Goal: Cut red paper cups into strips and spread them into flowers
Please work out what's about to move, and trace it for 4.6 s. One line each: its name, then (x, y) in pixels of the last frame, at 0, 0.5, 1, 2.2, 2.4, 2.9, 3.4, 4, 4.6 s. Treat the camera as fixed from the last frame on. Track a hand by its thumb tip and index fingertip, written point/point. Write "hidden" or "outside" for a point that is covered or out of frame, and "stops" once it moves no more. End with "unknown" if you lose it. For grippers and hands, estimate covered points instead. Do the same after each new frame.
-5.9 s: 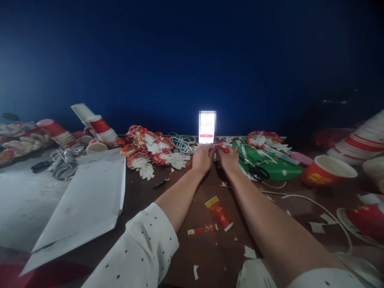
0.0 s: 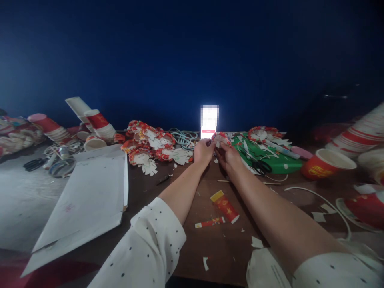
red and white paper flower figure: (221, 140) (219, 140) (219, 142) (219, 147) (218, 147) (218, 147) (218, 147) stops
left hand: (215, 142)/(213, 143) (213, 141)/(213, 145) (212, 140)/(210, 138) (215, 144)/(220, 138) (212, 143)/(215, 139) (212, 144)/(213, 137) (212, 144)/(217, 139) (212, 144)/(216, 142) (213, 144)/(216, 143)
right hand: (219, 143)/(221, 137) (218, 143)/(219, 138) (217, 144)/(217, 138) (217, 146)/(219, 138) (215, 146)/(216, 140) (215, 148)/(214, 142) (214, 148)/(213, 142) (215, 145)/(215, 136) (216, 146)/(213, 141)

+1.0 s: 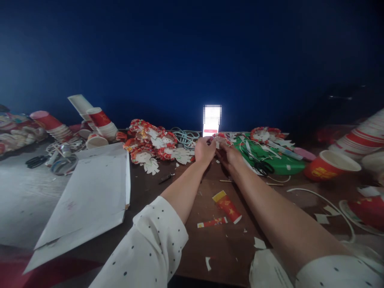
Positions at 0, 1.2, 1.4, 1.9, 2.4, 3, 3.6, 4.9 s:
red and white paper flower figure: (221, 142) (221, 147) (220, 147) (221, 146) (220, 147) (218, 148) (217, 149) (220, 146)
left hand: (215, 139)/(213, 138) (218, 144)/(223, 138) (215, 143)/(218, 138) (215, 144)/(215, 136) (214, 143)/(219, 139) stops

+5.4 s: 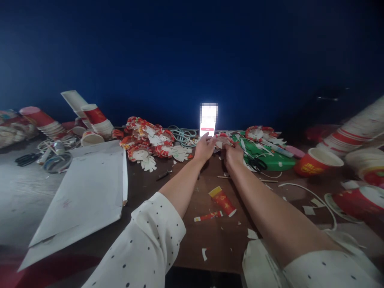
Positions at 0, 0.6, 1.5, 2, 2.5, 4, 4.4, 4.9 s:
red and white paper flower figure: (221, 142) (220, 142) (217, 143) (216, 143) (210, 148) (211, 159) stops
wooden skewer: (248, 178) (248, 178) (248, 178) (248, 178) (248, 178) (248, 178) (240, 174) (232, 170)
printed paper booklet: (264, 266) (264, 266) (264, 266) (264, 266) (264, 266) (295, 237) (282, 232) (282, 232)
left hand: (215, 137)/(209, 132) (214, 145)/(213, 135) (212, 145)/(213, 138) (209, 145)/(208, 138) (207, 149)/(204, 143) (205, 159)/(202, 151) (196, 160)/(199, 152) (212, 173)/(212, 174)

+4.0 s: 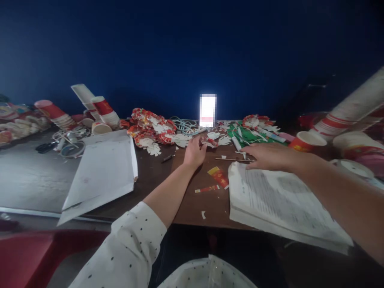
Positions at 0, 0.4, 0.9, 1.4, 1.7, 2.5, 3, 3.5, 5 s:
black pen: (198, 157) (198, 157) (198, 157) (186, 140) (189, 137) (232, 149) (234, 152) (238, 156) (238, 156)
wooden skewer: (235, 159) (232, 157) (229, 154) (245, 141) (259, 140) (261, 145) stops
printed paper booklet: (279, 202) (270, 198) stops
left hand: (204, 143)/(201, 136) (196, 144)/(199, 137) (211, 155)/(210, 156) (198, 143)/(194, 142) (192, 140)/(189, 136) (212, 156)/(214, 149) stops
right hand: (239, 160)/(237, 153) (233, 156)/(228, 155) (238, 156)/(237, 154) (243, 140)/(242, 136) (242, 134)/(240, 126) (226, 141)/(221, 137) (226, 142)/(221, 136) (226, 143)/(221, 140) (226, 146)/(222, 139)

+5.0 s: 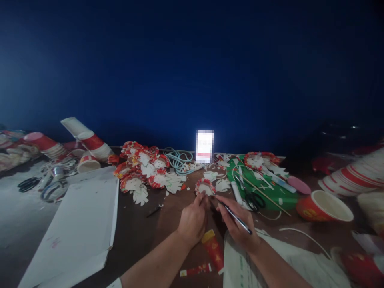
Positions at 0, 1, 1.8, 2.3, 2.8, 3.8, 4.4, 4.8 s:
black pen: (236, 218) (232, 218) (229, 207) (220, 202) (216, 202) stops
right hand: (222, 207)/(217, 197) (219, 210)/(213, 200) (216, 197)/(214, 190) (210, 197)/(208, 190) (207, 197)/(205, 190) stops

